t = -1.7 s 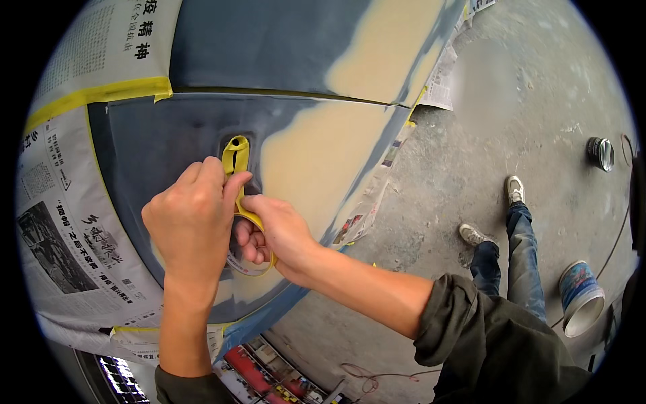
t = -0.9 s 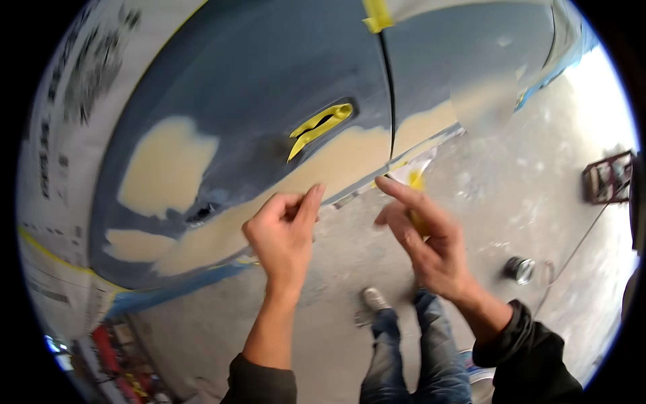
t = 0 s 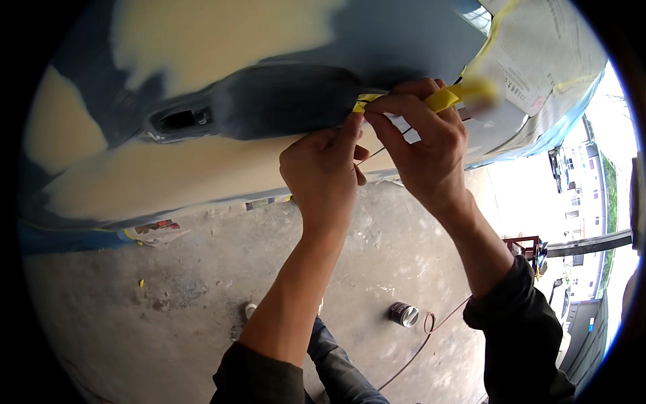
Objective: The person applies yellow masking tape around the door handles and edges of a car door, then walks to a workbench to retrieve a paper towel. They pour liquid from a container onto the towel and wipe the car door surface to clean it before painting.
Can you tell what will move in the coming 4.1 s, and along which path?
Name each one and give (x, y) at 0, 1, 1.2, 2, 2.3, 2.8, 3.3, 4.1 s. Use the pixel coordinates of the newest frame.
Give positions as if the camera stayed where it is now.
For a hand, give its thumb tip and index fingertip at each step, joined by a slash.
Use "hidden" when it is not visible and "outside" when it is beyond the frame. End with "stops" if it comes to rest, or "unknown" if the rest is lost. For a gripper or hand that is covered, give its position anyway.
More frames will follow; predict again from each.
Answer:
roll of yellow masking tape: (459, 98) (467, 123) (459, 156) (426, 159) hidden hidden hidden (392, 168)
left hand: (359, 116)/(359, 138) (352, 115)/(333, 131) (344, 103)/(321, 121) (340, 150)/(329, 150) (346, 109)/(330, 108) (349, 103)/(333, 112) (371, 105)/(343, 121) (383, 106)/(363, 122)
right hand: (377, 116)/(378, 108) (380, 107)/(404, 115) (403, 160)/(416, 157) (395, 169)/(405, 169) (402, 120)/(414, 133) (399, 117)/(412, 132) (403, 126)/(408, 135) (394, 116)/(379, 134)

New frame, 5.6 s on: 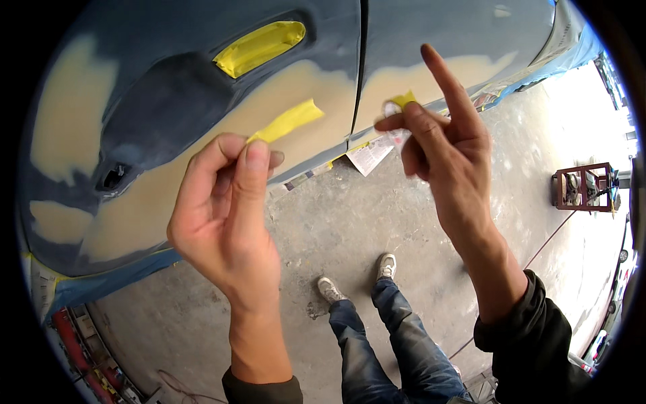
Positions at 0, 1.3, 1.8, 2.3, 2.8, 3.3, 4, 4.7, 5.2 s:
roll of yellow masking tape: (400, 113) (415, 17) (458, 81) (398, 164) (212, 241) (199, 213) (181, 161) (161, 199) (153, 217)
left hand: (249, 150)/(247, 139) (242, 59)/(233, 85) (246, 57)/(237, 108) (312, 154)/(296, 163) (206, 244)/(203, 241) (125, 182)/(130, 180) (125, 177)/(134, 195) (124, 170)/(117, 191) (118, 172)/(106, 191)
right hand: (412, 102)/(400, 80) (296, 53)/(325, 60) (376, 100)/(411, 119) (410, 186)/(405, 126) (229, 271)/(190, 216) (162, 163)/(185, 159) (160, 163)/(180, 159) (153, 191)/(176, 216) (145, 182)/(155, 214)

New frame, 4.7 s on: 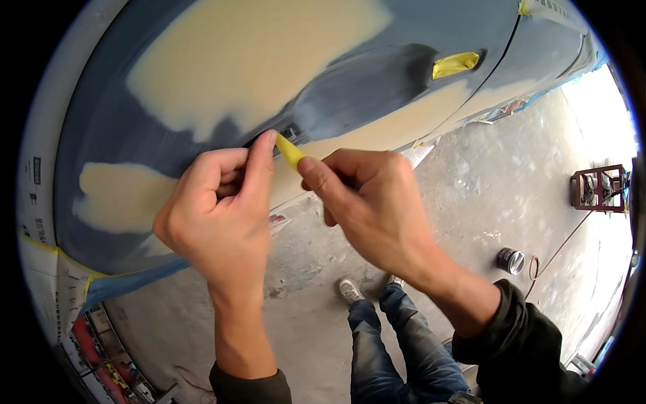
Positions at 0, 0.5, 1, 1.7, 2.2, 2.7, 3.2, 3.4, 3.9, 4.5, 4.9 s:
roll of yellow masking tape: (325, 174) (290, 196) hidden hidden (298, 270) (408, 115) (403, 112) (400, 115) (396, 118) (395, 118) (424, 106)
left hand: (265, 137)/(250, 161) (258, 139)/(238, 159) (264, 142)/(240, 154) (258, 144)/(239, 155) (264, 154)/(248, 162) (285, 153)/(283, 161) (272, 158)/(264, 160) (268, 155)/(259, 159) (269, 158)/(260, 160) (262, 154)/(252, 157) (284, 153)/(266, 176)
right hand: (310, 165)/(323, 195) (288, 156)/(286, 193) (287, 156)/(284, 191) (292, 174)/(280, 206) (302, 238)/(288, 239) (315, 142)/(334, 131) (300, 136)/(325, 126) (298, 136)/(325, 127) (292, 142)/(322, 132) (292, 142)/(323, 135) (315, 149)/(307, 136)

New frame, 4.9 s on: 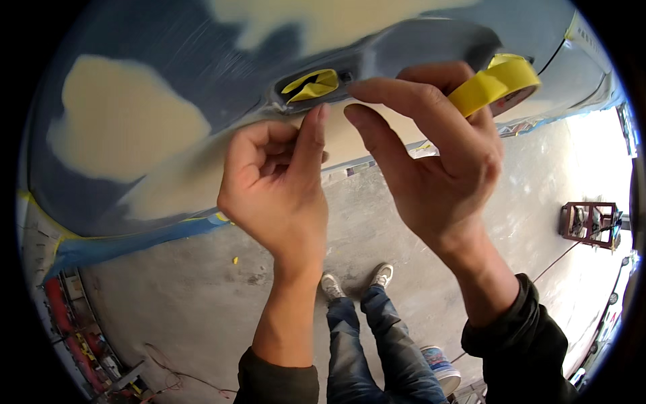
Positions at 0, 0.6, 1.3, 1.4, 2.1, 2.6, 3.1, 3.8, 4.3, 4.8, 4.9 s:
roll of yellow masking tape: (495, 88) (464, 45) (526, 136) (431, 183) (389, 203) (364, 253) (336, 221) (316, 168) (311, 155) (317, 160) (320, 164)
left hand: (318, 110)/(291, 134) (313, 108)/(300, 129) (296, 97)/(284, 125) (295, 116)/(285, 137) (358, 210)/(349, 209) (292, 197)/(309, 183) (281, 158)/(270, 139) (294, 100)/(274, 123) (296, 94)/(275, 124) (294, 94)/(276, 126) (299, 99)/(281, 130)
right hand: (361, 110)/(364, 88) (322, 96)/(300, 88) (416, 168)/(438, 120) (438, 208)/(456, 126) (395, 212)/(388, 203) (367, 213)/(362, 171) (348, 111)/(355, 104) (334, 96)/(346, 86) (330, 90)/(348, 89) (370, 106)/(406, 136) (383, 141)/(413, 161)

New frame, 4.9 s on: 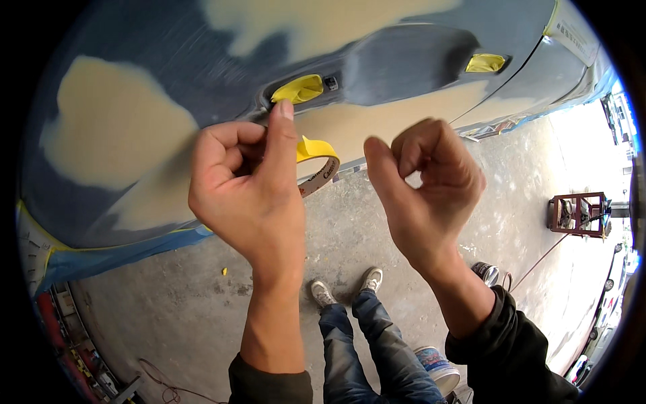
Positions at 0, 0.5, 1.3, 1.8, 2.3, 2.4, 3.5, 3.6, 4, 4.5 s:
roll of yellow masking tape: (308, 168) (361, 191) (400, 227) (417, 226) (426, 224) (427, 226) (440, 264) (438, 268) (413, 302) outside
left hand: (286, 105)/(269, 136) (343, 202)/(330, 186) (281, 107)/(280, 108) (291, 97)/(288, 105) (289, 96)/(283, 107) (286, 97)/(279, 111) (289, 93)/(276, 147) (272, 98)/(273, 156) (341, 285)/(339, 302) (245, 394)/(249, 399)
right hand: (368, 143)/(398, 162) (375, 219)/(364, 209) (412, 202)/(400, 204) (428, 203)/(416, 205) (436, 201)/(425, 203) (438, 204)/(428, 206) (448, 247)/(440, 250) (447, 250)/(439, 253) (420, 298)/(415, 284) outside

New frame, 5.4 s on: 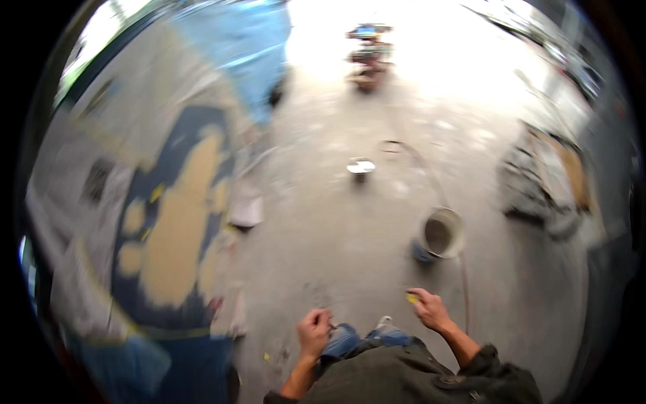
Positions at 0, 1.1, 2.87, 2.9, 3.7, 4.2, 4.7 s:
roll of yellow masking tape: (414, 300) (532, 277) hidden hidden hidden hidden hidden
left hand: (327, 309)/(330, 316) (527, 281)/(526, 279) (571, 288)/(569, 287) (572, 295)/(571, 295) outside unknown
right hand: (417, 300)/(411, 290) (529, 300)/(526, 296) (572, 359)/(570, 361) (565, 362)/(563, 364) (543, 388)/(542, 384) outside outside

